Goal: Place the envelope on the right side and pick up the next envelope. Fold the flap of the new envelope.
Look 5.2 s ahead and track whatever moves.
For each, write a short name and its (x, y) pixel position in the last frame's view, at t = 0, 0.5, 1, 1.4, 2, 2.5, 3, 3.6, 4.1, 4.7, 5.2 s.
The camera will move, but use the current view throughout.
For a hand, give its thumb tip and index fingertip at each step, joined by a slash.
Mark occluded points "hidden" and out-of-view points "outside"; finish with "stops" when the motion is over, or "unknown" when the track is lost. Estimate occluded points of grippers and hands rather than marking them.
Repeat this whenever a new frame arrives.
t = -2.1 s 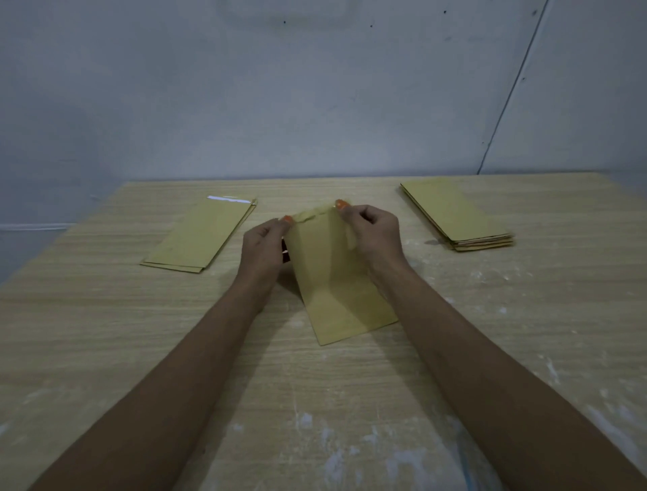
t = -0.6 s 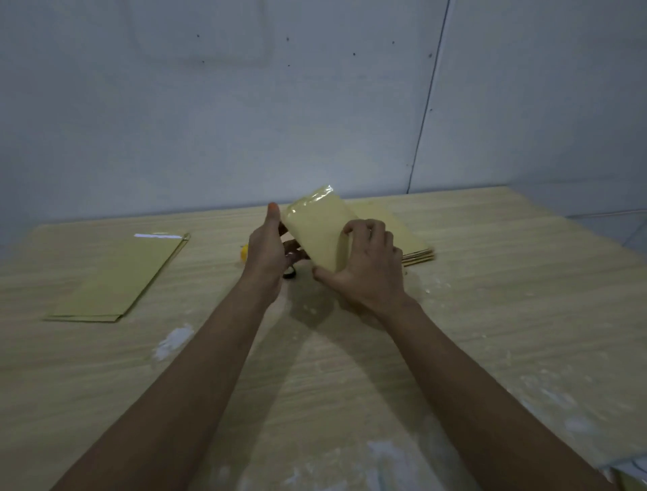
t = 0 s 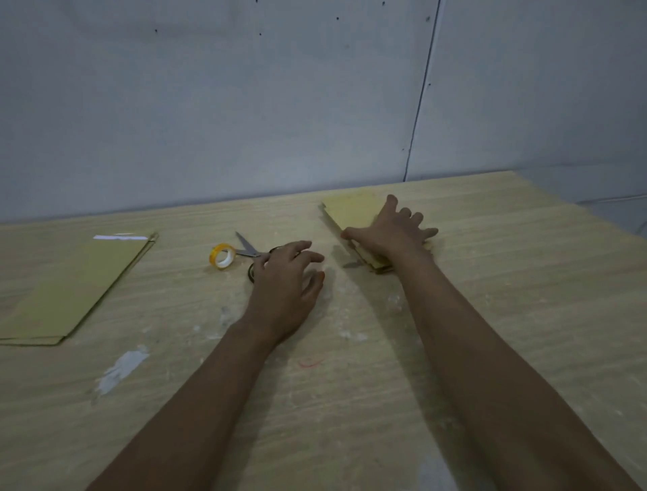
brown paper envelope: (364, 217) (360, 215) (376, 227) stops
brown paper envelope: (79, 288) (79, 288) (79, 288) (93, 270) (90, 264) (168, 319) (195, 338) (211, 332) (241, 375) (228, 398) (235, 388)
brown paper envelope: hidden hidden hidden hidden hidden (82, 275) (55, 279) (59, 294) stops
left hand: (318, 274)/(321, 260) (289, 276)/(295, 266) (205, 279)/(204, 263) (100, 308)/(62, 292) (91, 284)/(87, 279) (88, 305)/(27, 305) (87, 314)/outside (146, 279)/(150, 291) (181, 298)/(197, 308) (191, 301)/(215, 306) (210, 313)/(207, 297)
right hand: (345, 230)/(393, 200) (340, 237)/(383, 211) (281, 245)/(289, 249) (183, 326)/(192, 339) (101, 258)/(91, 257) (185, 313)/(162, 307) (216, 329)/(189, 328) (225, 337)/(197, 283) (221, 311)/(214, 283) (218, 315)/(226, 301) (228, 303)/(232, 299)

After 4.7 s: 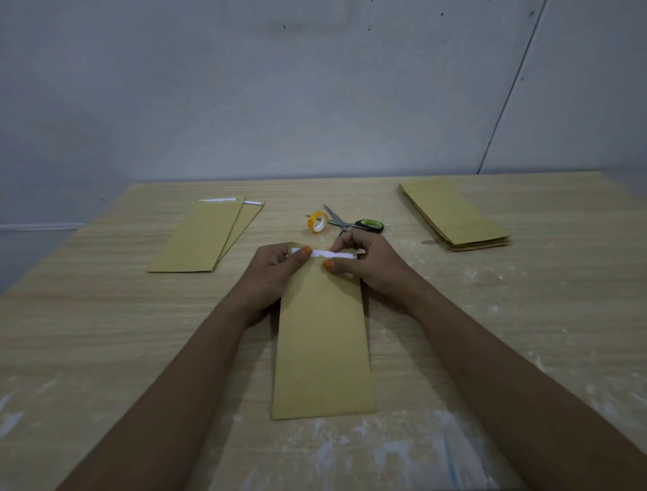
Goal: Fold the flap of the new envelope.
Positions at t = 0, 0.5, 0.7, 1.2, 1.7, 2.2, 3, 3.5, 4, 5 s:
brown paper envelope: (323, 332) (328, 326) (336, 330) (340, 322) (337, 303) (337, 301) (334, 304) (339, 298) (338, 311) (340, 306)
left hand: (309, 249)/(322, 256) (320, 260)/(319, 247) (317, 262)/(315, 258) (321, 260)/(316, 255) (328, 247)/(325, 245) (328, 245)/(325, 246) (326, 248)/(325, 242) (322, 236)/(324, 230) (325, 248)/(329, 247) (317, 246)/(328, 244)
right hand: (326, 263)/(332, 253) (333, 256)/(337, 253) (331, 259)/(337, 255) (331, 256)/(337, 250) (334, 250)/(341, 245) (333, 250)/(342, 245) (335, 250)/(344, 246) (350, 242)/(343, 233) (351, 241)/(343, 250) (347, 250)/(341, 233)

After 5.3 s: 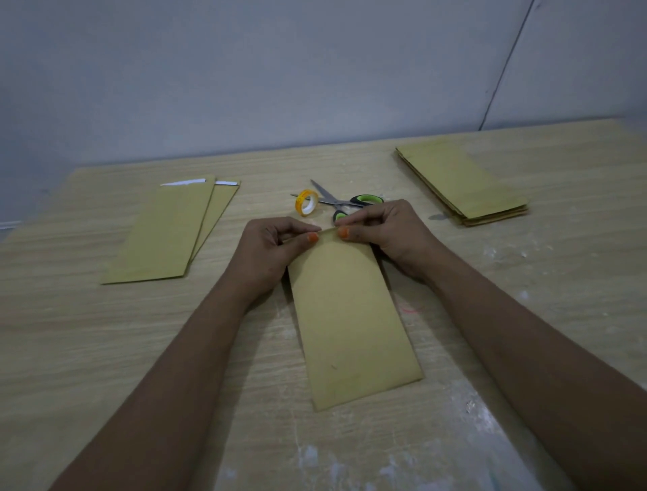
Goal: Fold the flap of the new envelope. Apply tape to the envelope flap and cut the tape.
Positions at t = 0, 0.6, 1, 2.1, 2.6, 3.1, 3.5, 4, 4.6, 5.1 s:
brown paper envelope: (346, 314) (338, 308) (339, 334) stops
small yellow tape roll: (306, 202) (306, 202) (307, 201) (334, 213) (345, 220) (338, 214) (338, 212) (337, 220) (341, 222) (345, 224)
left hand: (312, 238)/(318, 231) (302, 233)/(303, 217) (308, 204)/(293, 191) (322, 219)/(330, 210) (331, 229)/(340, 215) (325, 223)/(332, 209) (329, 228)/(330, 213) (330, 236)/(339, 218) (330, 243)/(335, 232) (343, 242)/(345, 230)
right hand: (342, 234)/(337, 220) (341, 225)/(335, 217) (341, 210)/(338, 202) (349, 212)/(336, 209) (352, 214)/(339, 215) (367, 187)/(342, 211) (343, 217)/(345, 198) (335, 220)/(339, 196) (336, 219)/(347, 207) (359, 206)/(353, 209)

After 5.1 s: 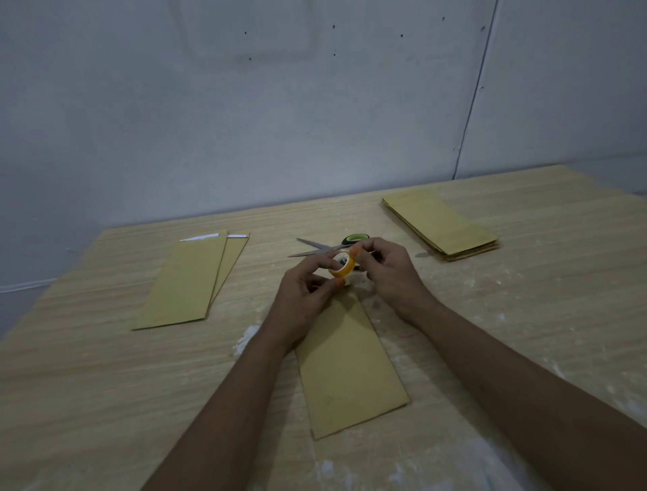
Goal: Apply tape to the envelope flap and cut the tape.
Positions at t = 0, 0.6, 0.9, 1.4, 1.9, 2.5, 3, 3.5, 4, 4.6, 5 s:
brown paper envelope: (346, 357) (346, 357) (346, 357) (346, 357) (346, 357) (346, 357) (346, 357) (351, 350) stops
small yellow tape roll: (343, 265) (340, 264) (335, 262) (324, 268) (312, 268) (303, 267) (313, 271) (320, 274) (317, 276) (322, 279) (322, 279)
left hand: (342, 280)/(343, 270) (336, 265)/(336, 270) (329, 262)/(331, 268) (336, 262)/(327, 276) (331, 258)/(320, 268) (322, 255)/(304, 276) (330, 258)/(313, 287) (336, 273)/(315, 287) (329, 273)/(314, 289) (337, 278)/(322, 288) (333, 279)/(320, 289)
right hand: (354, 249)/(349, 253) (356, 246)/(351, 254) (346, 251)/(349, 251) (346, 257)/(349, 240) (351, 256)/(347, 251) (340, 263)/(340, 240) (347, 273)/(349, 258) (350, 278)/(356, 260) (350, 278)/(353, 261) (351, 277)/(350, 258) (347, 276)/(358, 252)

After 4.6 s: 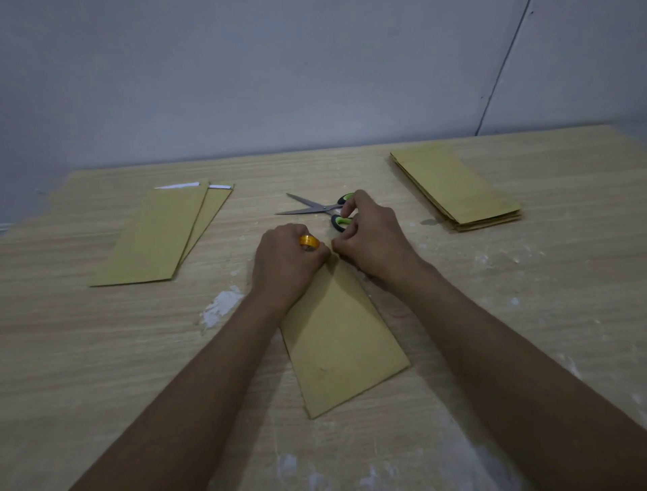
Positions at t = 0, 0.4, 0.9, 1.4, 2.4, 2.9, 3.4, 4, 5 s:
brown paper envelope: (337, 330) (336, 330) (329, 332) (315, 342) (307, 347) (289, 362) (284, 364) (277, 390) (254, 457)
small yellow tape roll: (308, 243) (309, 242) (307, 242) (276, 241) (267, 251) (250, 249) (256, 257) (250, 260) (235, 262)
left hand: (326, 243)/(309, 254) (322, 244)/(307, 255) (319, 242)/(305, 257) (297, 230)/(273, 256) (287, 250)/(263, 265) (270, 238)/(248, 271) (277, 257)/(253, 276) (268, 247)/(246, 278) (261, 254)/(234, 281)
right hand: (343, 243)/(344, 220) (339, 241)/(353, 214) (332, 255)/(319, 222) (335, 258)/(318, 228) (336, 261)/(318, 234) (306, 271)/(297, 241) (306, 274)/(298, 243) (298, 275)/(281, 246) (318, 234)/(327, 218)

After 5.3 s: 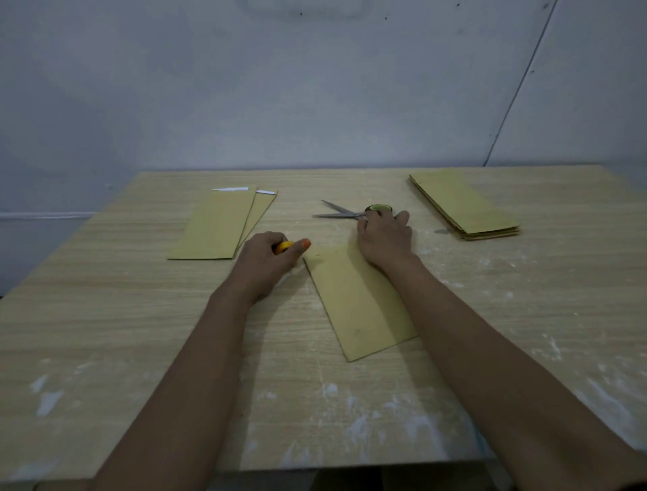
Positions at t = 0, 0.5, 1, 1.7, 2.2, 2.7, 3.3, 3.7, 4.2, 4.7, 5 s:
small yellow tape roll: (284, 246) (292, 254) (291, 254) (290, 256) (291, 256) (278, 232) (303, 211) (350, 204) (348, 210) stops
green and black scissors: (358, 215) (363, 222) (350, 241) (348, 292) (325, 277) (316, 279) (363, 222) (366, 210) stops
left hand: (306, 238)/(286, 262) (293, 234)/(289, 257) (291, 240)/(287, 256) (290, 242)/(288, 254) (290, 242)/(289, 253) (273, 223)/(273, 223) (294, 203)/(294, 209) (345, 202)/(344, 207) (343, 207)/(342, 212) stops
right hand: (363, 218)/(369, 217) (362, 228)/(377, 227) (355, 255)/(374, 244) (351, 303)/(375, 295) (329, 279)/(343, 274) (311, 296)/(340, 278) (368, 234)/(383, 228) (366, 218)/(380, 218) (372, 214)/(374, 215) (373, 211)/(378, 210) (373, 211)/(379, 209)

